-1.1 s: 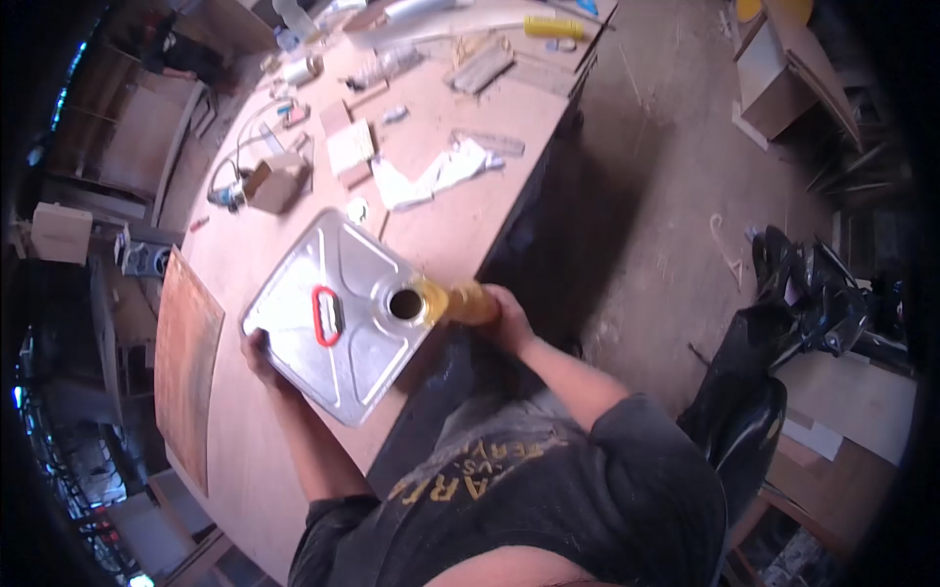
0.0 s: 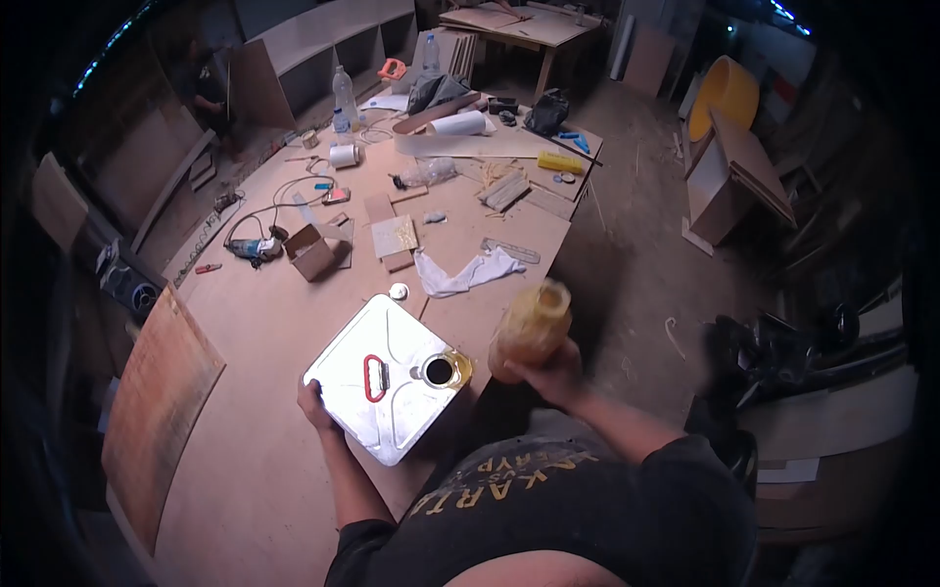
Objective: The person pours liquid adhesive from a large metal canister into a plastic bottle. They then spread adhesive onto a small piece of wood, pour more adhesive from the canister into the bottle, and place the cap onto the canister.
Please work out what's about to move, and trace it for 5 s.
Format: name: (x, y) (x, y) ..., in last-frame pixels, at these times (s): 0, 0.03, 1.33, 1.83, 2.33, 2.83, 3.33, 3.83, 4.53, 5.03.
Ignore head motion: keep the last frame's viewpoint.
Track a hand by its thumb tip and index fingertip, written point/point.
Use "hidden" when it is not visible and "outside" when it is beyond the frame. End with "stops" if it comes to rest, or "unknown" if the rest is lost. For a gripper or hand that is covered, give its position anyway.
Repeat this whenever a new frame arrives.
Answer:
plastic bottle of amber adhesive: (530, 332) (536, 320) (500, 264) (498, 271) stops
small round metal cap: (398, 292) (398, 292) (398, 292) (398, 292) (398, 292) (398, 292) (398, 291) (393, 279) (438, 371) (437, 367)
left hand: (311, 381)/(320, 368) (311, 381)/(320, 370) (483, 557)/(503, 562) (441, 525)/(435, 527) (383, 519)/(377, 519) (373, 537)/(366, 534) (425, 582)/(424, 577) (445, 538)/(455, 547) (444, 504)/(446, 513) (463, 513)/(460, 519)
right hand: (510, 366)/(525, 327) (513, 358)/(529, 319) (495, 302)/(493, 263) (499, 306)/(488, 267) (525, 327)/(520, 319) (408, 275)/(409, 267) (403, 279)/(401, 281) (401, 270)/(398, 265) (467, 379)/(449, 376) (474, 385)/(434, 370)

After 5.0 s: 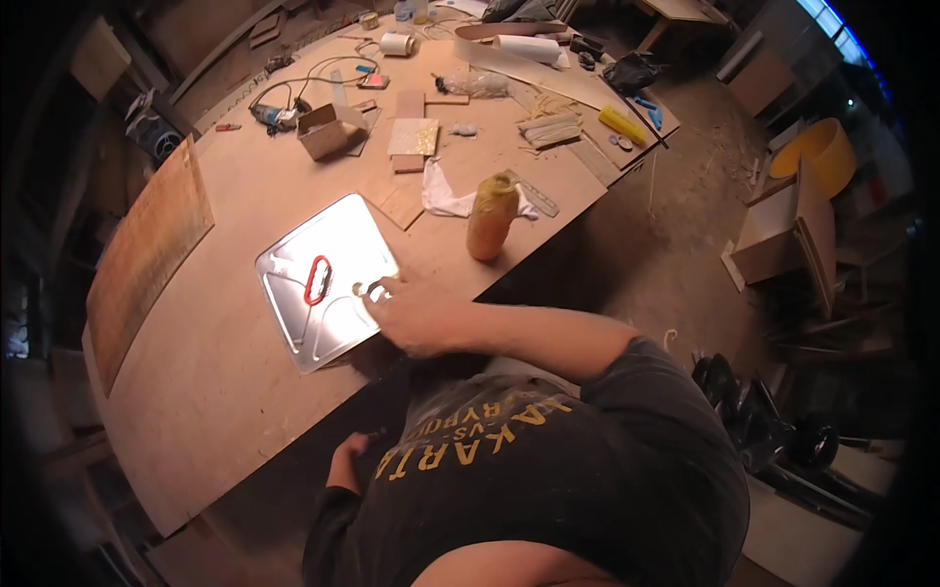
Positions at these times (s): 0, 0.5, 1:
left hand: (382, 437)/(380, 441) (351, 417)/(352, 423) (324, 275)/(308, 261)
right hand: (406, 328)/(371, 296) (534, 295)/(518, 277) (586, 339)/(582, 333)

